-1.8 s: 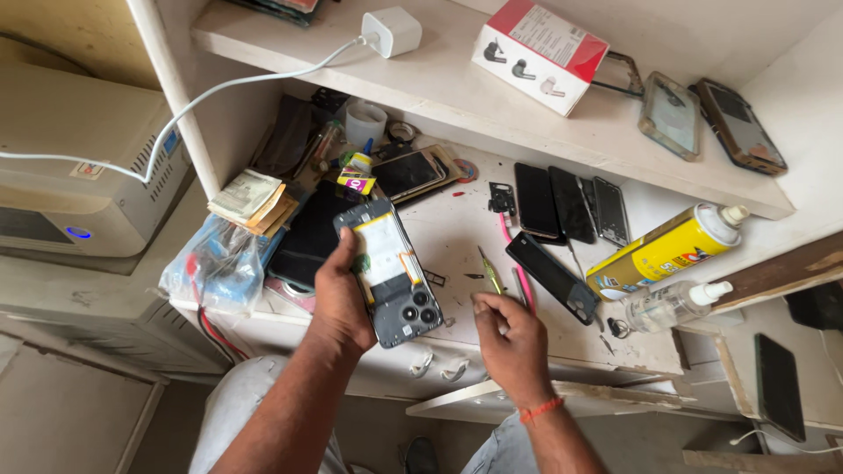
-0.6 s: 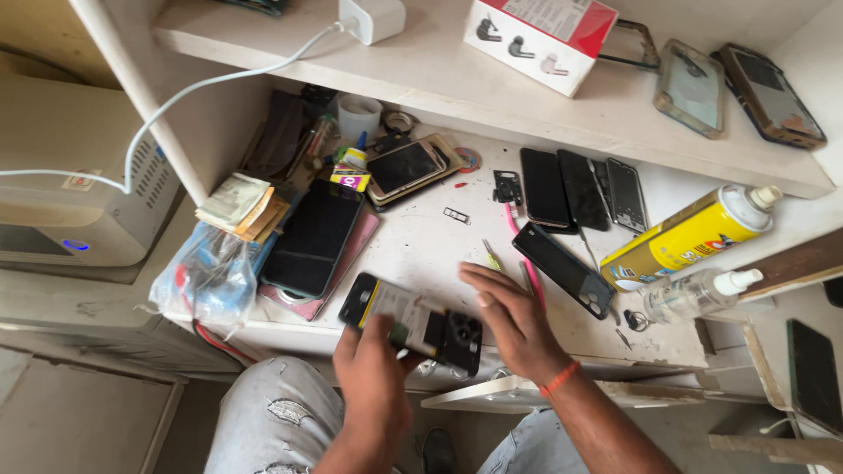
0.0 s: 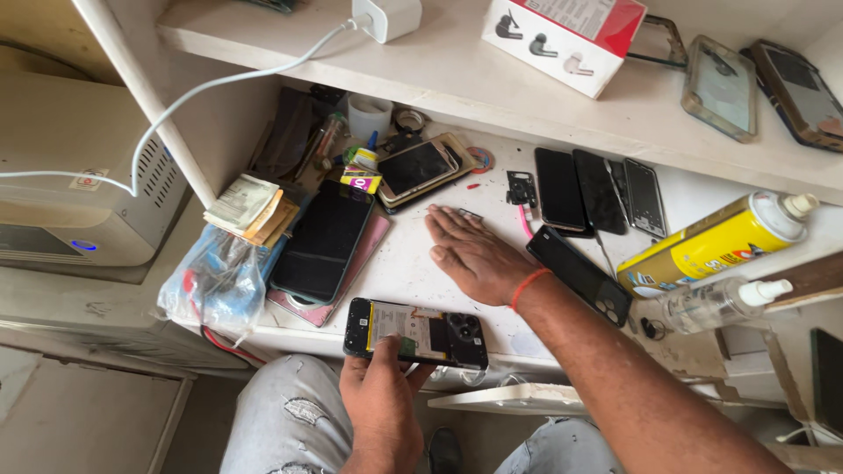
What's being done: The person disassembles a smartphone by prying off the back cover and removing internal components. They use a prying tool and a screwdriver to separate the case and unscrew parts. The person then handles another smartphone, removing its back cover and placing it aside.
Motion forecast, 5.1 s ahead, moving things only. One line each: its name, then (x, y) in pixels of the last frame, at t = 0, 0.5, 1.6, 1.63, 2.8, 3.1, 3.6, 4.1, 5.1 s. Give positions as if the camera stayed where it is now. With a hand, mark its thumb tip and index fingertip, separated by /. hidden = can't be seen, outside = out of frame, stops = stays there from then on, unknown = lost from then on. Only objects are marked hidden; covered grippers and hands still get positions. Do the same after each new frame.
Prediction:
opened smartphone with exposed battery: (416, 333) (423, 315) (446, 284) stops
small green screwdriver: (538, 282) (538, 282) (538, 282) (538, 282) (538, 282) (538, 282) (538, 282) (538, 282) (524, 267)
pink toothbrush: (526, 224) (526, 224) (526, 224) (526, 224) (526, 224) (526, 224) (526, 224) (526, 224) (541, 254)
black phone back cover: (581, 274) (581, 274) (581, 274) (581, 274) (581, 274) (581, 274) (607, 296) (597, 295) (603, 307)
left hand: (391, 336)/(394, 330) (402, 322)/(402, 315) (431, 292)/(425, 273) (429, 292)/(420, 273) (426, 311)/(411, 276) stops
right hand: (432, 256)/(424, 219) (464, 282)/(442, 250) (580, 273)/(537, 269) (583, 272)/(541, 268) (498, 339)/(517, 345) (554, 322)/(560, 313) (532, 301)/(557, 286) (603, 327)/(615, 315) (526, 286)/(551, 301)

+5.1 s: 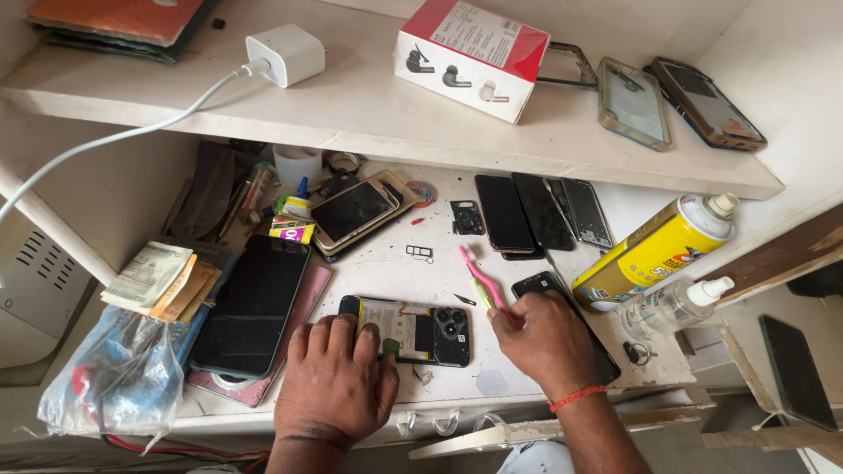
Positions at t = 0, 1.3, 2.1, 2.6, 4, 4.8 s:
small green screwdriver: (483, 295) hidden (519, 217) (518, 217) (537, 331) (521, 322)
pink toothbrush: (490, 286) (530, 211) (520, 212) (527, 213) (531, 225) (531, 225)
metal tweezers: hidden (532, 303) (539, 284) (537, 287) (535, 275) (535, 275)
right hand: (488, 315)/(515, 327) (525, 229)/(538, 240) (524, 224)/(539, 239) (511, 244)/(531, 248) (512, 327)/(517, 322) (499, 328)/(553, 290)

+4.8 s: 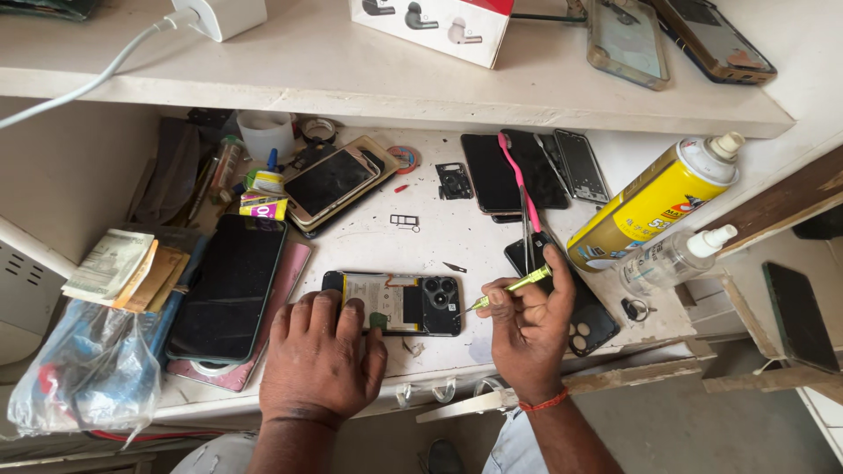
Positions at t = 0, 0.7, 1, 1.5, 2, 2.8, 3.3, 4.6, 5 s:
small green screwdriver: (516, 286) (483, 291) (477, 296) (497, 294) (485, 288) (484, 288) (488, 290) (494, 283) (493, 285)
right hand: (494, 294)/(548, 251) (467, 303)/(487, 262) (471, 303)/(479, 265) (486, 303)/(506, 263) (476, 301)/(487, 255) (479, 301)/(495, 249) (486, 297)/(499, 247) (488, 296)/(512, 244) (475, 300)/(501, 249)

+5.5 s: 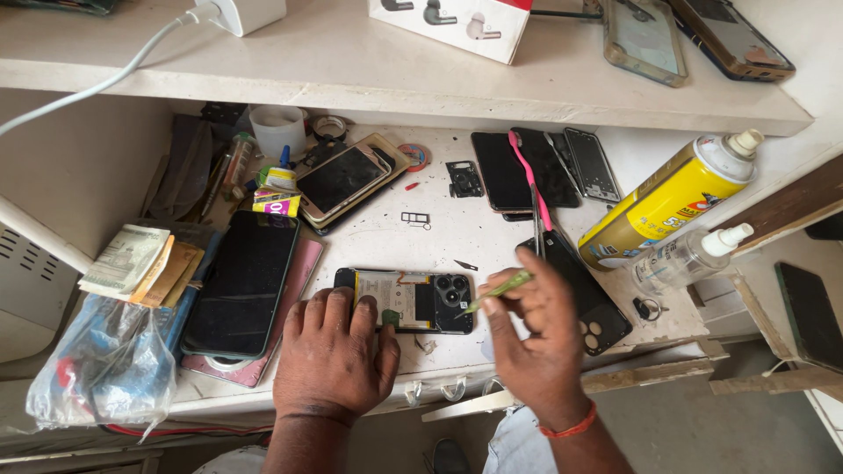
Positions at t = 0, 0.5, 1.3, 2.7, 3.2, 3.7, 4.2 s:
small green screwdriver: (502, 288) (477, 298) (468, 302) (463, 296) (462, 292) (468, 292) (468, 294)
right hand: (489, 304)/(522, 251) (467, 310)/(493, 259) (462, 315)/(473, 260) (449, 311)/(459, 255) (454, 313)/(466, 254) (467, 298)/(479, 244) (464, 300)/(473, 249)

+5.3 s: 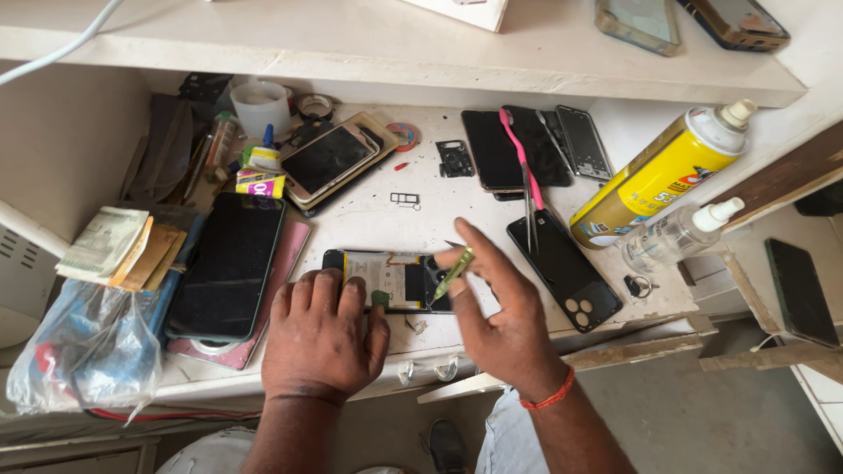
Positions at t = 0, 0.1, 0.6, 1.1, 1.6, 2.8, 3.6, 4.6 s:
small green screwdriver: (453, 274) (452, 274) (449, 273) (436, 271) (423, 271) (437, 273) (444, 271) (456, 267)
left hand: (377, 315)/(354, 281) (375, 314)/(352, 279) (370, 307)/(351, 266) (368, 303)/(347, 259) (361, 301)/(343, 262) (363, 303)/(346, 263) (367, 302)/(349, 263) (374, 306)/(355, 250)
right hand: (448, 285)/(460, 224) (440, 289)/(453, 232) (440, 283)/(450, 221) (415, 285)/(427, 226) (411, 281)/(407, 230) (421, 285)/(428, 226) (435, 273)/(444, 211) (445, 276)/(460, 213)

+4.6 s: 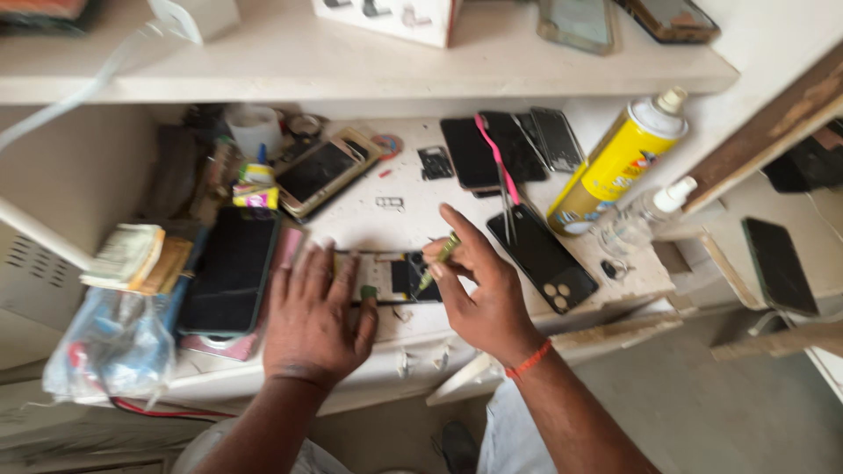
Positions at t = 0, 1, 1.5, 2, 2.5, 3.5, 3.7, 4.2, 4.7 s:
small green screwdriver: (440, 261) (441, 251) (438, 250) (428, 254) (426, 252) stops
left hand: (369, 304)/(349, 254) (381, 281)/(351, 240) stops
right hand: (431, 270)/(439, 211) (436, 257)/(444, 204) (434, 258)/(436, 205) (419, 265)/(418, 217) (409, 261)/(408, 223) (413, 262)/(402, 206) (412, 259)/(403, 210) (412, 262)/(401, 212) (415, 260)/(405, 206)

